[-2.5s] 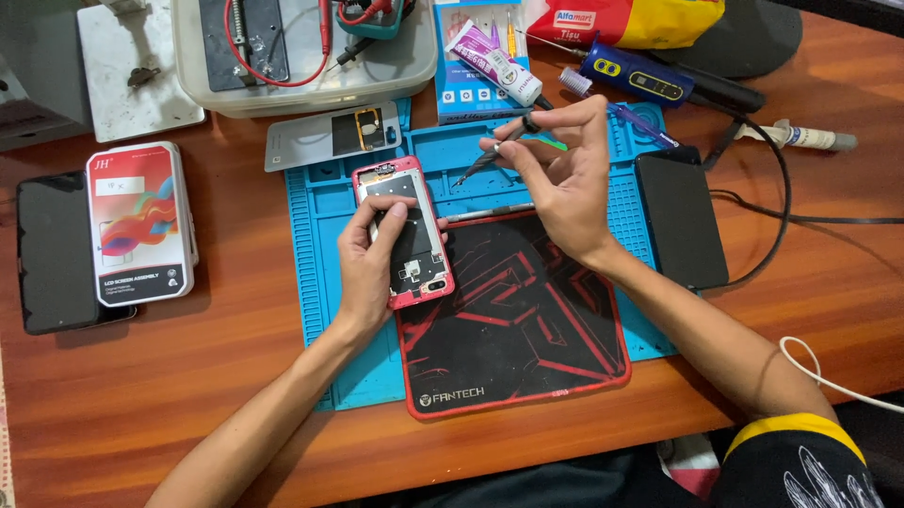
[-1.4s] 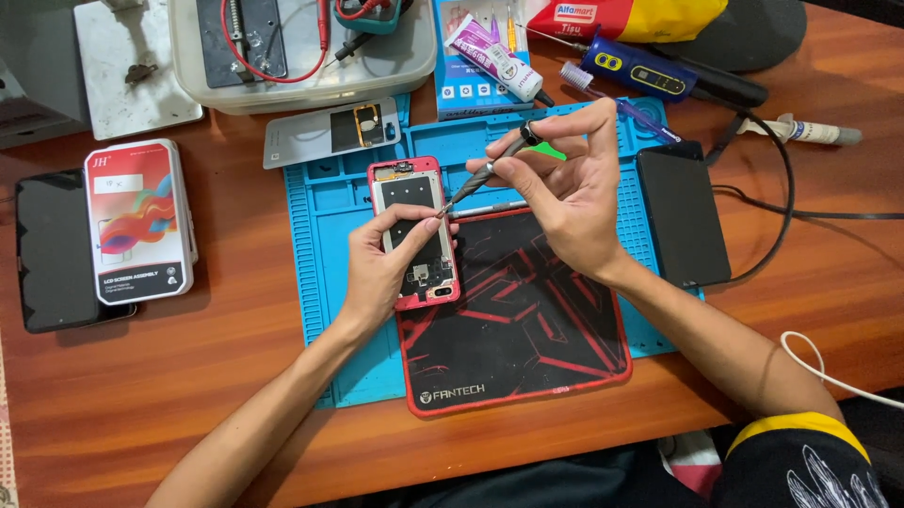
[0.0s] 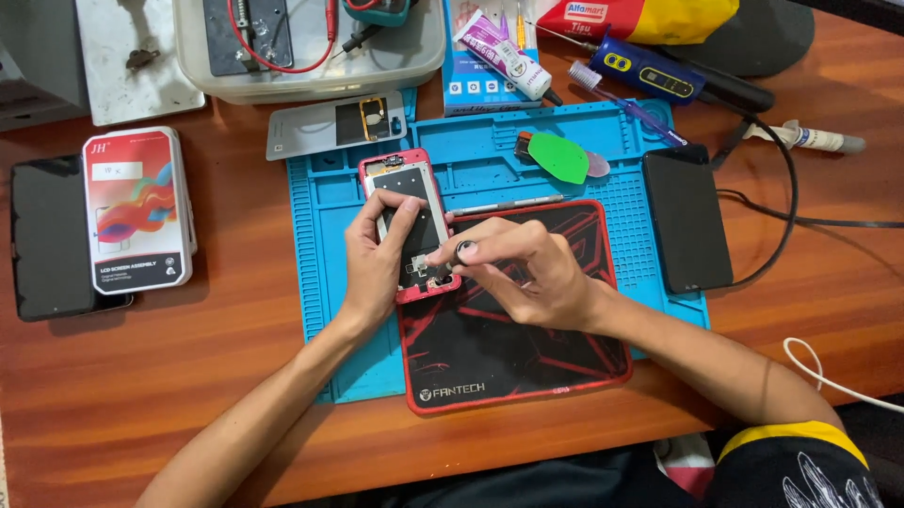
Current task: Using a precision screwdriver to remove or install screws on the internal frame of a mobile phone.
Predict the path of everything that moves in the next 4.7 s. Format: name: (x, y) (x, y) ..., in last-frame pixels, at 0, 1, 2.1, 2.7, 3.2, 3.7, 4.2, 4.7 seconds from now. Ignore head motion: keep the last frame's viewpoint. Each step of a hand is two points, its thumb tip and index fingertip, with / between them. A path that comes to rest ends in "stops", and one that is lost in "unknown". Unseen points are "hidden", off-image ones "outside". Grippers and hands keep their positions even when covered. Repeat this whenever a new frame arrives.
opened red smartphone: (410, 226) (407, 224) (425, 230) (425, 230) (417, 223) (413, 222) (412, 221) (428, 230)
precision screwdriver: (446, 260) (446, 277) (492, 191) (524, 167) (470, 240) (468, 246) (489, 223) (530, 184)
left hand: (422, 197)/(429, 201) (427, 198)/(436, 204) (435, 208)/(450, 220) (373, 193)/(380, 147) (348, 191)/(371, 142) (342, 191)/(366, 143) (340, 186)/(367, 140) (371, 192)/(395, 144)
right hand: (456, 268)/(463, 250) (443, 300)/(450, 281) (510, 189)/(552, 159) (541, 163)/(589, 143) (478, 243)/(502, 219) (475, 252)/(496, 228) (497, 226)/(526, 204) (552, 183)/(594, 172)

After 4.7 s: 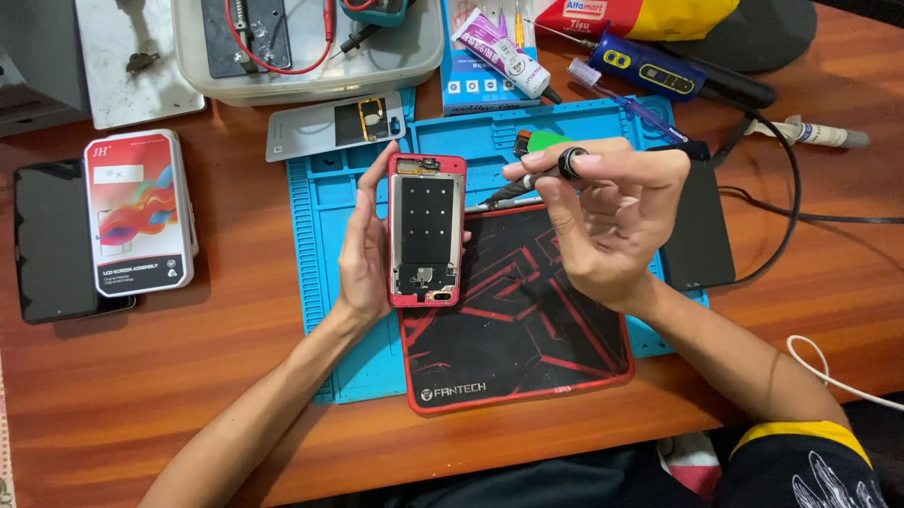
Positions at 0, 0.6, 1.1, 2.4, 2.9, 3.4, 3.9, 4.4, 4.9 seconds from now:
opened red smartphone: (427, 230) (427, 231) (421, 227) (418, 219) (418, 219) (418, 220) (418, 220) (437, 235) (442, 249)
precision screwdriver: (527, 183) (522, 187) (515, 195) (481, 234) (486, 232) (491, 226) (506, 211) (518, 189) (501, 184)
left hand: (368, 192)/(393, 145) (364, 193)/(396, 145) (357, 190)/(388, 146) (354, 188)/(372, 144) (354, 188)/(372, 143) (354, 188)/(374, 139) (356, 188)/(374, 139) (429, 218)/(412, 153) (443, 230)/(445, 186)
right hand: (548, 182)/(590, 171) (542, 185)/(584, 174) (536, 194)/(575, 182) (492, 240)/(519, 228) (498, 237)/(525, 223) (503, 233)/(534, 219) (524, 210)/(560, 200) (541, 196)/(580, 190) (518, 187)/(536, 178)

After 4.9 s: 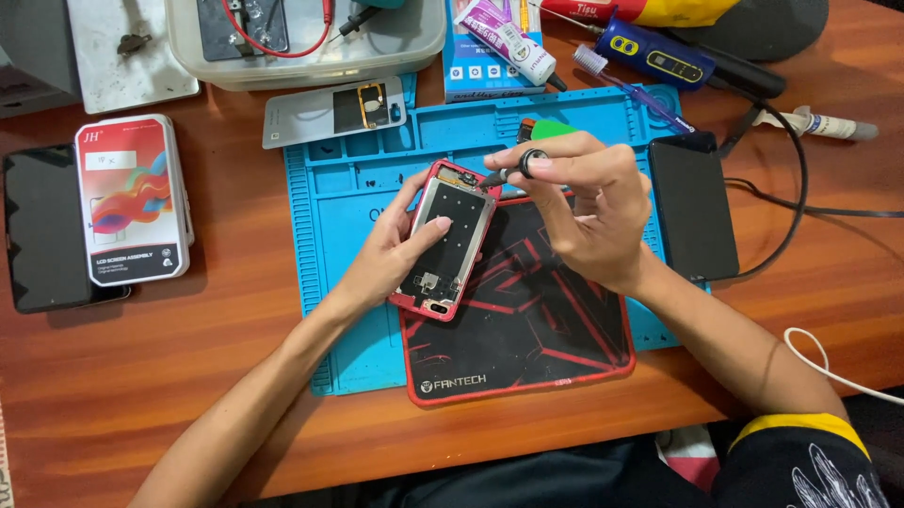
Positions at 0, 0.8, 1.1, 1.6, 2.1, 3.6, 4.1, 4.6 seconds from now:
opened red smartphone: (444, 240) (443, 240) (443, 240) (443, 240) (443, 243) (428, 229) stops
precision screwdriver: (506, 174) (507, 176) (501, 171) (499, 173) (504, 173) hidden (547, 243) (547, 243)
left hand: (445, 221)/(447, 175) (446, 222)/(448, 173) (432, 200)/(447, 168) (370, 179)/(454, 164) (384, 185)/(453, 164) (358, 179)/(420, 150) (350, 176)/(407, 146) (356, 179)/(413, 144)
right hand: (523, 177)/(542, 168) (493, 200)/(536, 167) (498, 189)/(523, 157) (506, 174)/(525, 152) (511, 174)/(525, 156) (508, 197)/(505, 165) (528, 142)/(538, 107) (561, 75)/(574, 79)

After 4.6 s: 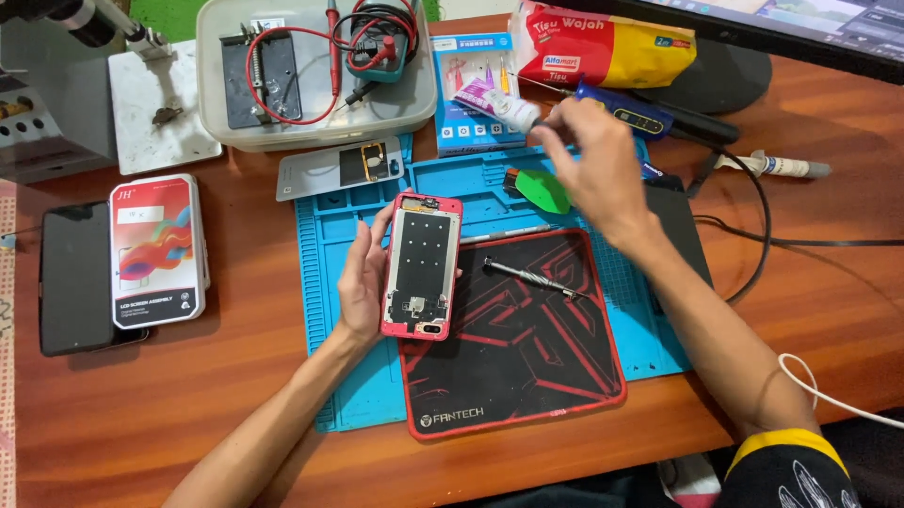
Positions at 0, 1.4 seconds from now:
purple and white glue tube: (499, 104) (547, 194)
left hand: (360, 226)/(410, 194) (392, 229)/(406, 198)
right hand: (536, 133)/(547, 137) (487, 192)/(500, 190)

